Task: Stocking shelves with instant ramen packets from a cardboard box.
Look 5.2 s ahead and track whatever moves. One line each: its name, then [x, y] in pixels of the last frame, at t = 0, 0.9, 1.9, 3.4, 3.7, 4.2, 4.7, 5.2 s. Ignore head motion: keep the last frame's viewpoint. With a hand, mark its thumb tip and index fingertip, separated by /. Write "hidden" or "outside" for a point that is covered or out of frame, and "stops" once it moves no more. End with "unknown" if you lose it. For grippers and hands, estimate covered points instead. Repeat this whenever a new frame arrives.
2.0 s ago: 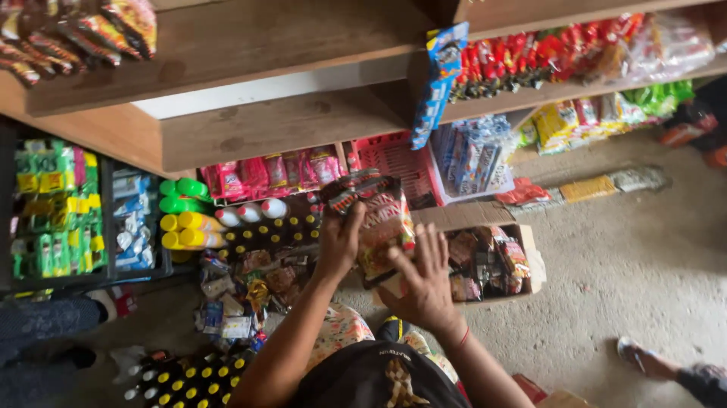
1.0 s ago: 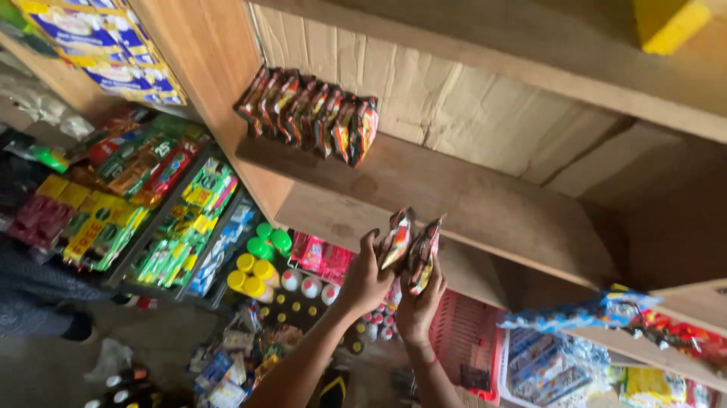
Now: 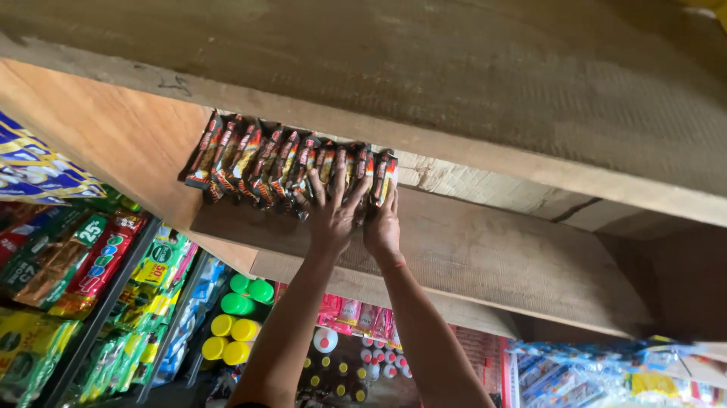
dark red Nissin Ramen packet: [384, 179] hidden hidden [363, 213] stops
left hand: [348, 200]/[366, 178] outside outside outside outside outside outside outside
right hand: [369, 211]/[398, 179] outside outside outside outside outside outside outside

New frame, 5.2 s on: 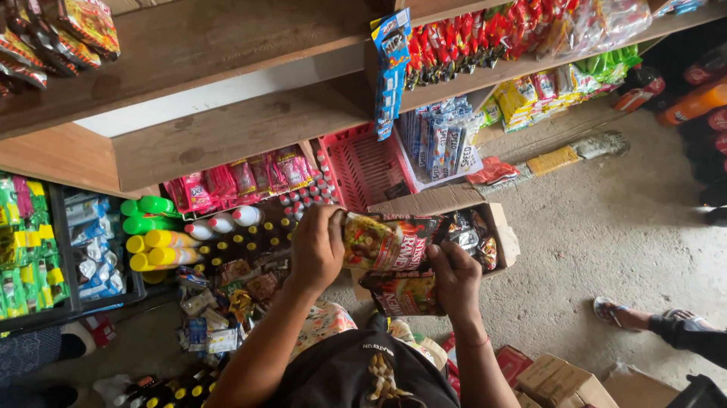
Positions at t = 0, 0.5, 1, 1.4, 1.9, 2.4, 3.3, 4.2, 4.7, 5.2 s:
dark red Nissin Ramen packet: [392, 243] [422, 242] [384, 230] [316, 194] [308, 170] [207, 104] [115, 11] [148, 52] [151, 42] [147, 33]
dark red Nissin Ramen packet: [406, 292] [422, 294] [403, 287] [426, 209] [341, 192] [293, 112] [183, 20] [196, 51] [203, 49] [194, 31]
left hand: [339, 212]/[338, 211] [371, 225]/[364, 231] [355, 236]/[362, 219] [298, 211]/[299, 195] [307, 197]/[303, 185] [220, 130]/[192, 116] [155, 64]/[102, 36] [139, 30]/[124, 13] [100, 31]/[71, 7] [154, 65]/[152, 32]
right hand: [432, 250]/[433, 257] [465, 248]/[464, 259] [433, 231]/[427, 237] [440, 190]/[417, 188] [348, 200]/[333, 178] [259, 129]/[275, 87] [148, 27]/outside [154, 27]/[158, 3] [163, 29]/[168, 5] [156, 40]/[158, 14]

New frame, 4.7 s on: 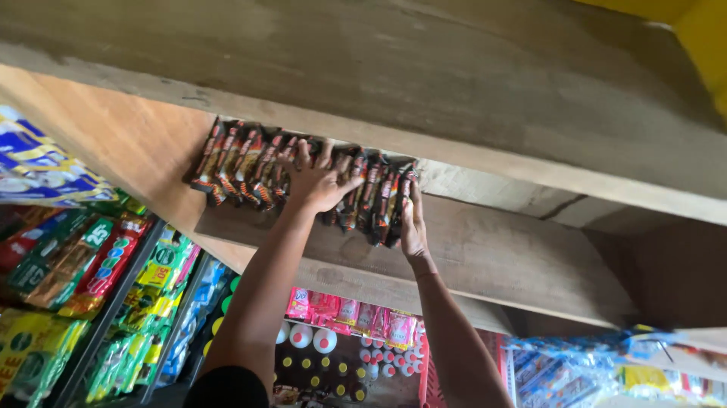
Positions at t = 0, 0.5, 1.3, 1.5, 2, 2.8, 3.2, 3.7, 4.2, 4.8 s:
dark red Nissin Ramen packet: [402, 202] [402, 186] [371, 186] stops
left hand: [360, 182]/[348, 154] [370, 210]/[388, 191] [388, 281]/[397, 237] [410, 371]/[414, 331] outside outside outside outside outside outside
right hand: [407, 203]/[414, 180] [391, 202]/[402, 182] [435, 309]/[433, 296] outside outside outside outside outside outside outside

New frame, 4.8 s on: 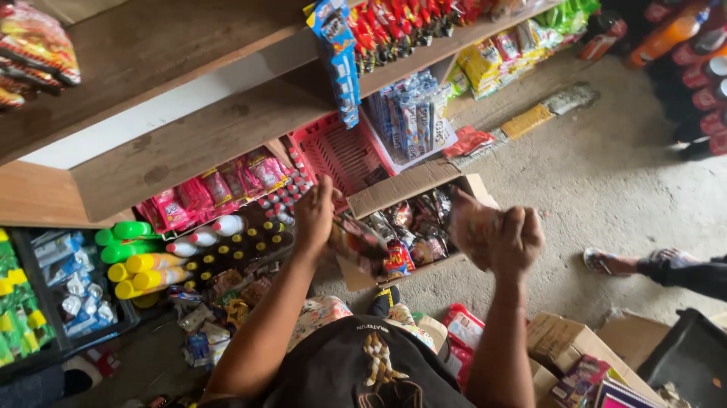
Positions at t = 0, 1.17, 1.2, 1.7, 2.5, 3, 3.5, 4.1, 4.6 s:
dark red Nissin Ramen packet: [359, 244] [374, 232] [375, 233] [378, 222] [375, 220] [385, 215] [446, 202] [383, 226] [367, 200]
dark red Nissin Ramen packet: [475, 230] [406, 278] [407, 278] [418, 267] [407, 269] [428, 269] [506, 306] [448, 258] [425, 236]
left hand: [327, 179]/[338, 199] [336, 213]/[328, 218] [333, 212]/[331, 211] [324, 207]/[333, 219] [357, 226]/[352, 204] [370, 219]/[370, 208] [421, 207]/[426, 179] [386, 247]/[404, 240] [383, 215]/[376, 225]
right hand: [518, 209]/[506, 222] [429, 231]/[424, 244] [429, 232]/[424, 244] [428, 233]/[427, 239] [428, 225]/[425, 234] [450, 224]/[450, 218] [572, 295]/[564, 288] [524, 245]/[500, 226] [488, 218]/[482, 225]

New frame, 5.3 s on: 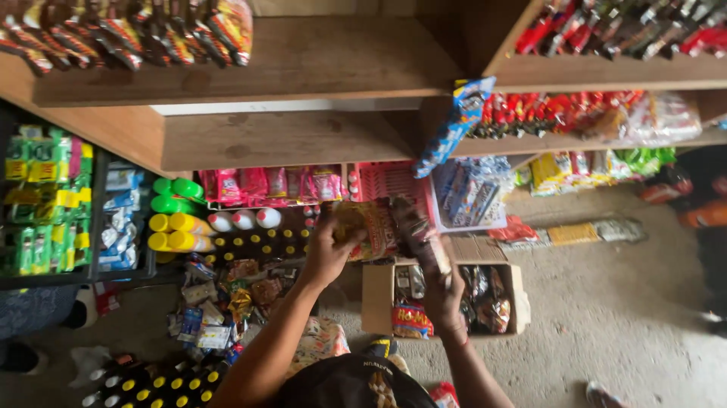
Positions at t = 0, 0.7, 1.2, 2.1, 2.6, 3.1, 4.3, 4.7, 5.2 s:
dark red Nissin Ramen packet: [363, 230] [302, 76] [280, 20] [272, 34] [274, 26] [262, 4] hidden hidden hidden
dark red Nissin Ramen packet: [420, 240] [341, 84] [310, 31] [302, 40] [303, 40] [289, 40] stops
black and yellow Nissin Ramen packet: hidden hidden hidden hidden hidden hidden [439, 284] [439, 284] [465, 300]
black and yellow Nissin Ramen packet: hidden hidden hidden hidden hidden hidden [461, 322] [457, 324] [496, 331]
left hand: [364, 231]/[362, 222] [300, 107]/[285, 83] [287, 53]/[268, 28] [265, 56]/[275, 27] [278, 61]/[276, 30] [295, 73]/[303, 36] [417, 311]/[423, 302] [431, 311]/[443, 297] [459, 286]/[463, 286]
right hand: [433, 262]/[443, 238] [321, 103]/[345, 73] [311, 46]/[312, 21] [284, 43]/[284, 18] [289, 48]/[316, 23] [291, 69]/[319, 43] [453, 342]/[462, 342] [452, 335]/[460, 335] [506, 353]/[511, 347]

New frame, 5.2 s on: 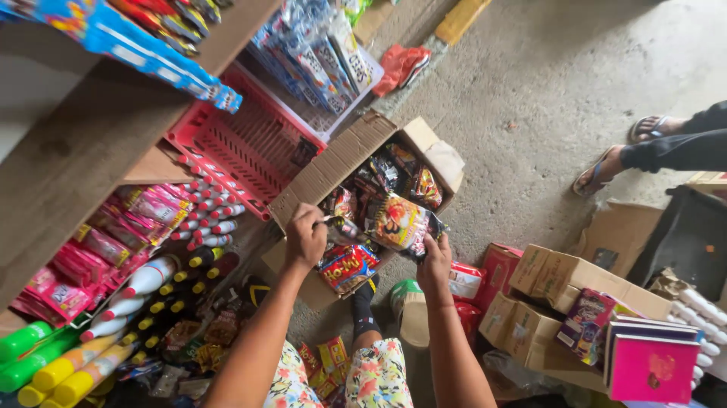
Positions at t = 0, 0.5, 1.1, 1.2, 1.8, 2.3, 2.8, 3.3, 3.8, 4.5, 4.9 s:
black and yellow Nissin Ramen packet: [341, 227] [293, 345] hidden hidden hidden hidden [257, 344] [279, 356] [295, 335] [271, 354] [283, 369]
black and yellow Nissin Ramen packet: [401, 223] [353, 303] [319, 344] [311, 354] [321, 357] [321, 350] [439, 357] [359, 407] [369, 406] [361, 392] [383, 399]
left hand: [319, 222]/[323, 217] [296, 302]/[314, 297] [244, 348]/[249, 349] [224, 366]/[239, 352] [247, 383]/[251, 368] [255, 386]/[251, 380] [187, 316]/[209, 318] [162, 362]/[184, 351] [133, 398]/[131, 293] outside/[126, 392] [208, 363]/[207, 343]
right hand: [426, 235]/[428, 224] [399, 291]/[399, 275] [381, 280]/[377, 286] [375, 288]/[367, 290] [391, 276]/[386, 271] [395, 276]/[380, 267] [457, 306]/[483, 281] [354, 344]/[335, 326] [391, 316]/[369, 293] [358, 319]/[336, 317] [368, 341]/[349, 336]

